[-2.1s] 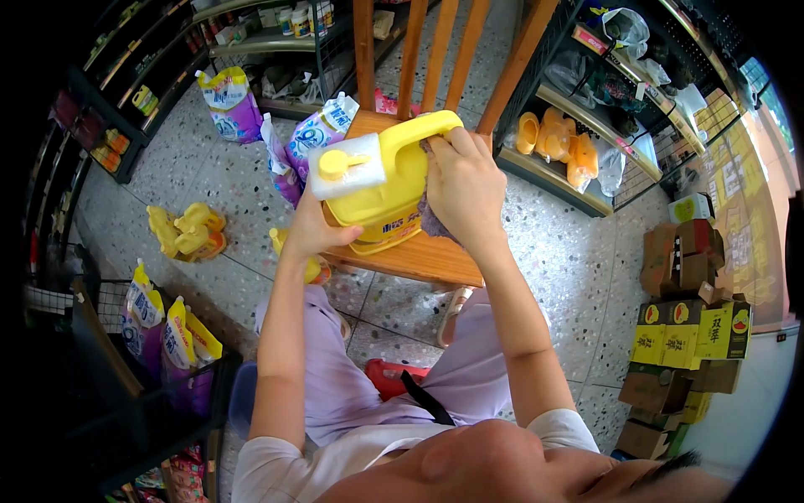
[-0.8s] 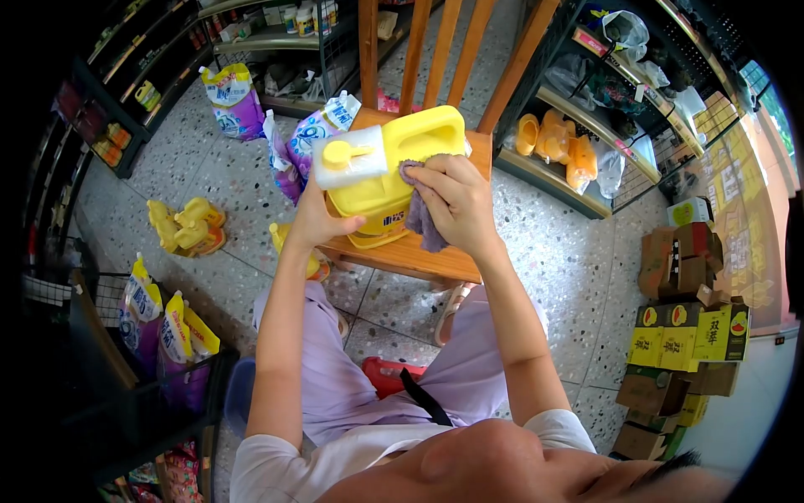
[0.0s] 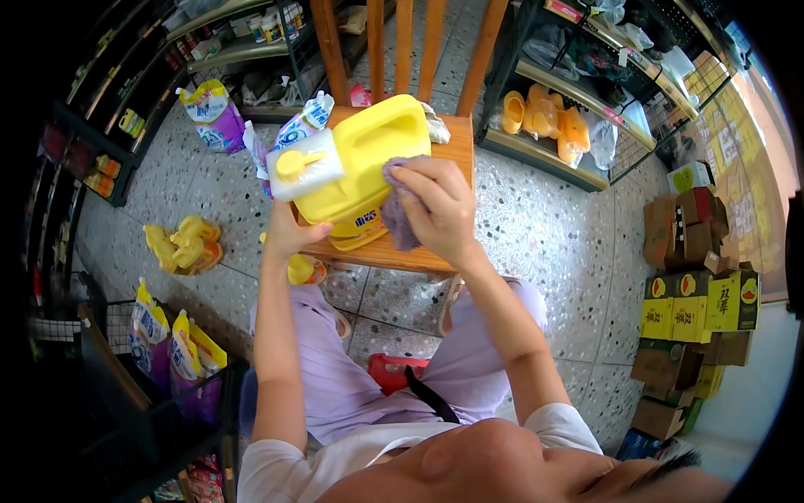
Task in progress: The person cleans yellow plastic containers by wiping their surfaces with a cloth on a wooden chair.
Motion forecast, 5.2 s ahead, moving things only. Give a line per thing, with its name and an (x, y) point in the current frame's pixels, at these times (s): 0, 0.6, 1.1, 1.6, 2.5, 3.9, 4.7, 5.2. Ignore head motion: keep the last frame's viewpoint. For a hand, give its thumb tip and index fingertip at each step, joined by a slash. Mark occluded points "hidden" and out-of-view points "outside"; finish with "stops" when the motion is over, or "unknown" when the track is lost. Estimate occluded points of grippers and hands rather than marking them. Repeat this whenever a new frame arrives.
purple cleaning cloth: (400, 207) (415, 184) (429, 156) (433, 200) (457, 222) (442, 249) (428, 245) (432, 249)
left hand: (329, 226)/(310, 167) (329, 225)/(311, 168) (327, 225)/(308, 168) (332, 224)/(313, 168) (445, 253)/(431, 231) (438, 240)/(437, 222) (433, 243)/(420, 239) (422, 229)/(422, 227)
right hand: (403, 188)/(396, 172) (419, 170)/(412, 157) (437, 129)/(434, 115) (431, 161)/(425, 154) (480, 180)/(475, 168) (447, 228)/(436, 225) (434, 217)/(454, 238) (454, 224)/(469, 228)

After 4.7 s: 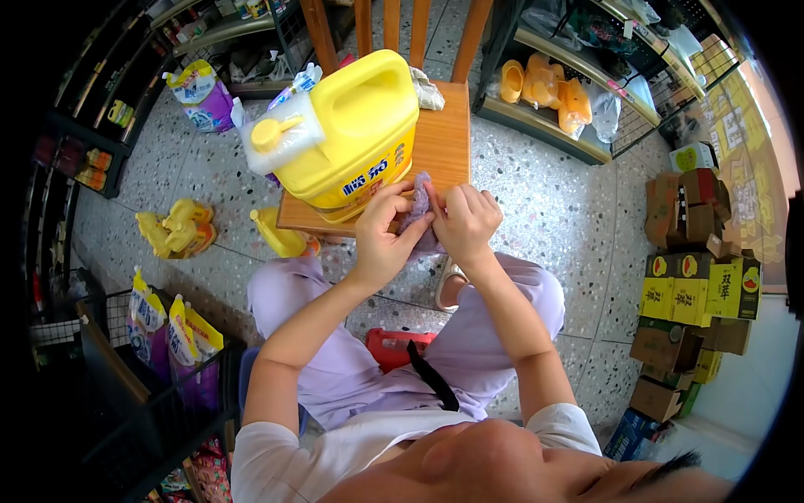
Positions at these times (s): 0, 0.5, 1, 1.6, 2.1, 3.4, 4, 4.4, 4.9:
purple cleaning cloth: (421, 216) (425, 220) (417, 219) (426, 117) (393, 118) (375, 160) (431, 159) (411, 121) (389, 140)
left hand: (426, 214)/(411, 210) (413, 199)/(414, 197) (408, 205)/(395, 179) (328, 185)/(236, 154) (338, 188)/(285, 131) (336, 185)/(293, 140) stops
right hand: (427, 186)/(448, 208) (448, 193)/(465, 198) (413, 228)/(422, 181) (431, 109)/(439, 80) (398, 107)/(379, 86) (386, 155)/(360, 139) (436, 143)/(424, 130) (420, 109)/(408, 82) (393, 148)/(388, 119)

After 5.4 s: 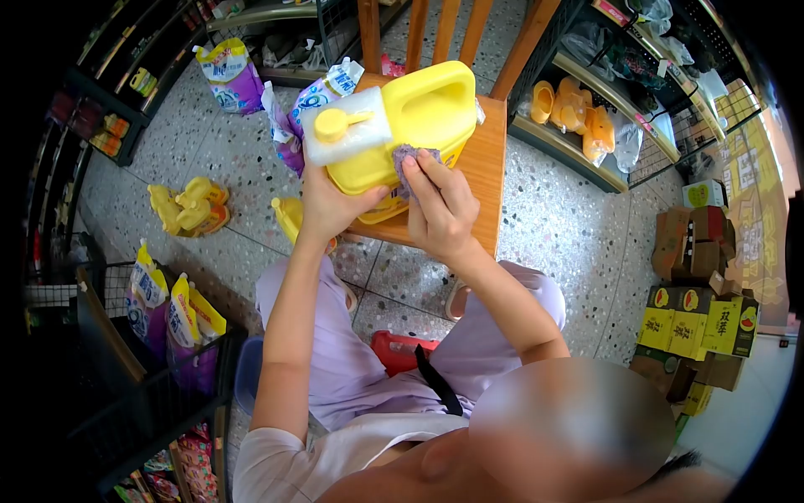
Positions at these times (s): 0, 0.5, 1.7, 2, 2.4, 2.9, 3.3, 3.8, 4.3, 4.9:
purple cleaning cloth: (412, 166) (417, 189) (413, 191) (417, 199) (434, 213) (446, 221) (456, 220) (455, 173) (430, 172) (433, 201)
left hand: (384, 189)/(344, 131) (381, 182)/(342, 133) (382, 187)/(337, 135) (378, 187)/(336, 137) (377, 185)/(335, 136) (378, 185)/(338, 136) (376, 185)/(335, 136) (362, 176)/(338, 125) (350, 169)/(338, 118) (350, 168)/(333, 116)
right hand: (417, 186)/(407, 159) (418, 201)/(408, 182) (417, 201)/(407, 187) (419, 209)/(409, 192) (417, 217)/(410, 205) (420, 225)/(409, 212) (430, 220)/(423, 210) (458, 184)/(455, 168) (433, 186)/(419, 165) (424, 205)/(411, 192)

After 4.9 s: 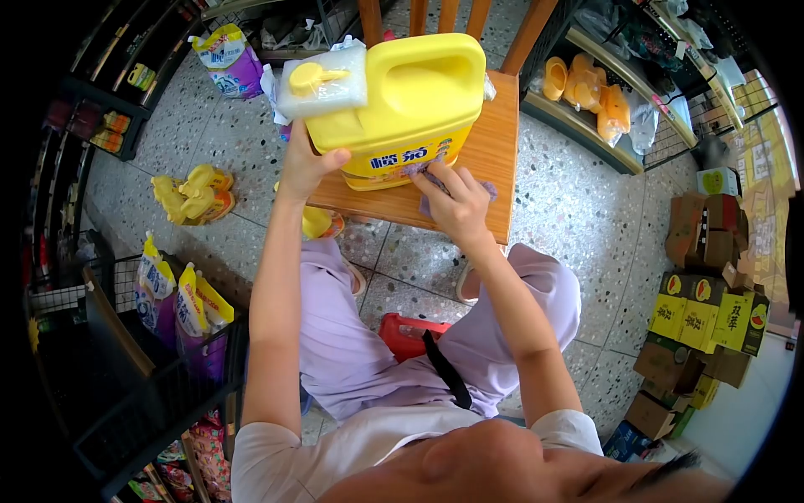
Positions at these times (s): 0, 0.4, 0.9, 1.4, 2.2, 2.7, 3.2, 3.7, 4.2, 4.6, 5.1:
large yellow detergent jug: (392, 111) (392, 111) (393, 108) (396, 106) (393, 103) (393, 101) (395, 103) (384, 105) (401, 105) (404, 105) (420, 109)
purple cleaning cloth: (440, 184) (454, 189) (466, 192) (482, 168) (455, 162) (460, 180) (469, 190) (498, 159) (483, 152) (479, 177) (504, 157)
left hand: (347, 151)/(329, 96) (348, 152)/(329, 95) (346, 150)/(328, 98) (341, 151)/(328, 100) (348, 153)/(335, 103) (348, 152)/(326, 100) (338, 152)/(317, 103) (308, 141)/(315, 94) (333, 123)/(348, 47) (296, 93)/(275, 54) (446, 115)/(440, 83)
right hand: (431, 188)/(416, 174) (426, 202)/(413, 186) (438, 201)/(429, 183) (492, 160)/(488, 146) (459, 158)/(452, 147) (454, 172)/(448, 166) (466, 167)/(460, 163) (503, 142)/(505, 121) (482, 139)/(485, 114) (478, 166)/(477, 145) (502, 155)/(510, 130)

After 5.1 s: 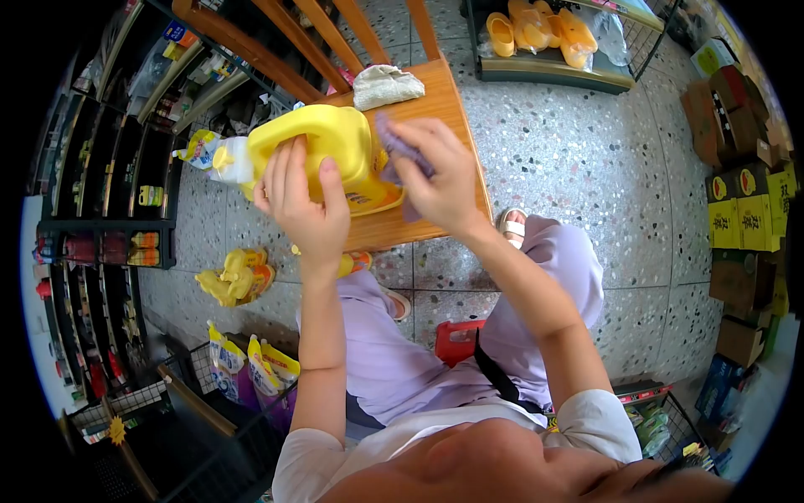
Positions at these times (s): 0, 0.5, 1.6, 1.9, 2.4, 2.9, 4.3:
large yellow detergent jug: (320, 158) (314, 158) (312, 171) (312, 170) (311, 172) (312, 171) (304, 167)
purple cleaning cloth: (402, 161) (369, 149) (372, 196) (381, 205) (408, 211) (419, 211) (374, 194)
left hand: (320, 161)/(304, 138) (317, 148)/(318, 140) (307, 158)/(303, 165) (304, 157)/(303, 164) (299, 158)/(302, 164) (308, 158)/(304, 167) (311, 175)/(297, 168)
right hand: (401, 160)/(391, 135) (381, 156)/(368, 135) (378, 207)/(357, 192) (384, 222)/(357, 207) (397, 230)/(375, 217) (401, 235)/(383, 224) (378, 194)/(359, 193)

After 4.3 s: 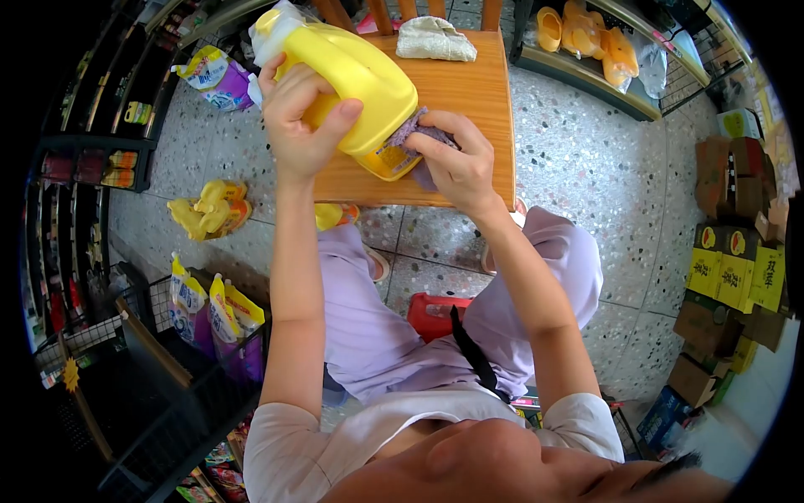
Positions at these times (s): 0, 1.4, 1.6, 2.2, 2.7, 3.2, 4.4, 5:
large yellow detergent jug: (345, 94) (353, 98) (354, 98) (337, 97) (330, 86) (320, 93) (307, 97) (307, 98)
purple cleaning cloth: (421, 145) (441, 171) (443, 170) (434, 150) (356, 156) (370, 110) (346, 51) (373, 184)
left hand: (367, 101)/(346, 90) (379, 96)/(356, 86) (390, 93)/(361, 83) (315, 134)/(318, 106) (304, 142)/(311, 116) (307, 148)/(311, 114) (310, 146)/(314, 102) (319, 141)/(298, 105)
right hand: (422, 147)/(406, 139) (430, 173)/(421, 166) (434, 170)/(429, 163) (443, 135)/(428, 119) (367, 170)/(343, 153) (381, 101)/(351, 83) (354, 72)/(321, 55) (357, 126)/(318, 106)

